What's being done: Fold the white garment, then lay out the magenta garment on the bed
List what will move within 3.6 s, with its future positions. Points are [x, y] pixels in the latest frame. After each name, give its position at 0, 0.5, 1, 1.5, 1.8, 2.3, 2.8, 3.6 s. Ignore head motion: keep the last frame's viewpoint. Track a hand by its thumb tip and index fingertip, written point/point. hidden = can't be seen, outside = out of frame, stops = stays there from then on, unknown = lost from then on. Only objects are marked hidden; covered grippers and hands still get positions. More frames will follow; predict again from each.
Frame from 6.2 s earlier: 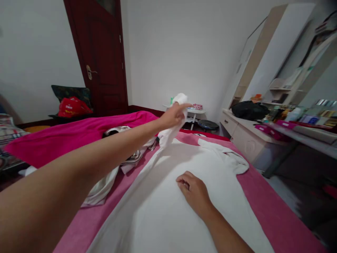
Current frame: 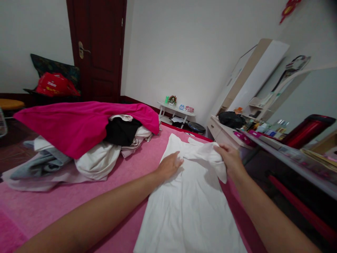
white long-sleeved garment: hidden [183, 190] [186, 195] [186, 192] [186, 188] [186, 185] [183, 197] [182, 194]
left hand: [181, 161]/[179, 154] [173, 157]/[172, 148] [168, 160]/[175, 154] [166, 160]/[176, 156] [160, 168]/[174, 172] [160, 187]/[170, 178] [178, 163]/[169, 172] [177, 169]/[180, 167]

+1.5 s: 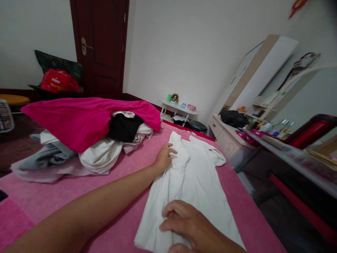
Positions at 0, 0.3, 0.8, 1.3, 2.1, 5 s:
left hand: [167, 157]/[177, 154] [162, 164]/[175, 168] [161, 183]/[171, 174] [179, 160]/[171, 169] [179, 166]/[182, 164] [183, 133]/[187, 133]
right hand: outside/[159, 235] [183, 228]/[163, 221] [177, 217]/[171, 218] [185, 172]/[185, 174] [183, 171]/[180, 162] [216, 197]/[206, 186]

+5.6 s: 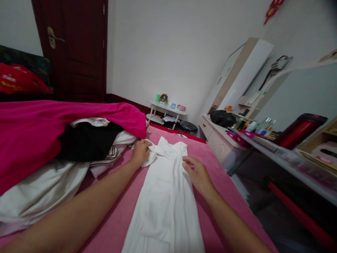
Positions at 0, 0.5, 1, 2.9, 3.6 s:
white long-sleeved garment: [166, 197] [162, 194] [170, 208] hidden [172, 199]
left hand: [147, 148]/[153, 144] [146, 148]/[141, 140] [185, 187]/[192, 169] [197, 237]/[200, 226] [180, 182]/[181, 170]
right hand: [183, 163]/[181, 158] [171, 154]/[172, 151] unknown

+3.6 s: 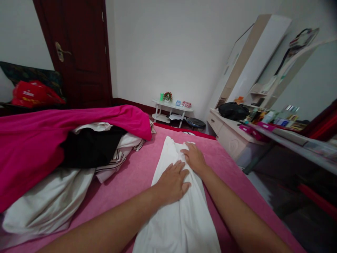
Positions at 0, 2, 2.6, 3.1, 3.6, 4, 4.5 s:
white long-sleeved garment: [182, 204] [176, 232] [176, 231] [177, 231] [184, 176] [181, 175] [177, 162]
left hand: [189, 185]/[189, 172] [195, 202]/[191, 190] [159, 182]/[176, 185] outside [170, 151]/[167, 157] [163, 154]/[160, 157] [191, 179]/[192, 166]
right hand: [187, 154]/[181, 150] [208, 209]/[207, 195] [224, 241]/[202, 224] outside/[193, 249] [202, 165]/[202, 160] [199, 163]/[198, 165] [185, 168]/[182, 156]

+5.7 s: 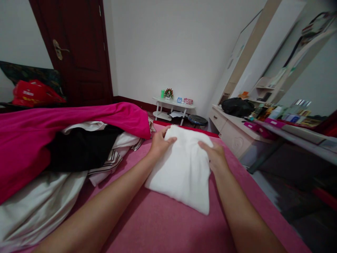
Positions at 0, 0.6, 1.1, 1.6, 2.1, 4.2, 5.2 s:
white long-sleeved garment: [182, 169] [189, 159] [195, 136] [176, 169] [176, 169] [219, 149] [220, 150]
left hand: [178, 136]/[172, 126] [178, 111]/[179, 110] [175, 135]/[177, 135] [161, 146]/[156, 143] [182, 160]/[181, 148] [172, 144]/[175, 146] [173, 145]/[176, 148]
right hand: [200, 139]/[201, 138] [223, 123]/[229, 118] [212, 143]/[211, 140] [194, 154]/[196, 154] [178, 161]/[176, 149] [232, 149]/[235, 145] [204, 151]/[203, 147]

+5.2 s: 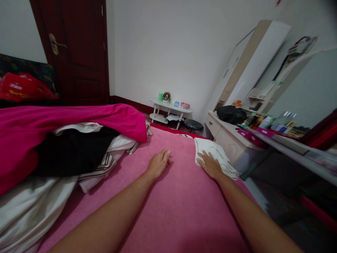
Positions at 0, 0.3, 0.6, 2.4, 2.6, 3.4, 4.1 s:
magenta garment: [37, 129] [37, 129] [37, 129] [31, 141] [35, 140] [172, 197] [170, 193]
left hand: [170, 151]/[173, 154] [170, 151]/[173, 155] [171, 155]/[173, 157] [69, 107]/[40, 107] [58, 101]/[33, 110] outside [200, 240]/[197, 216]
right hand: [200, 157]/[199, 153] [202, 151]/[205, 146] [200, 160]/[206, 155] [202, 183]/[201, 176] [202, 183]/[201, 177] [227, 179]/[214, 173] [204, 182]/[200, 178]

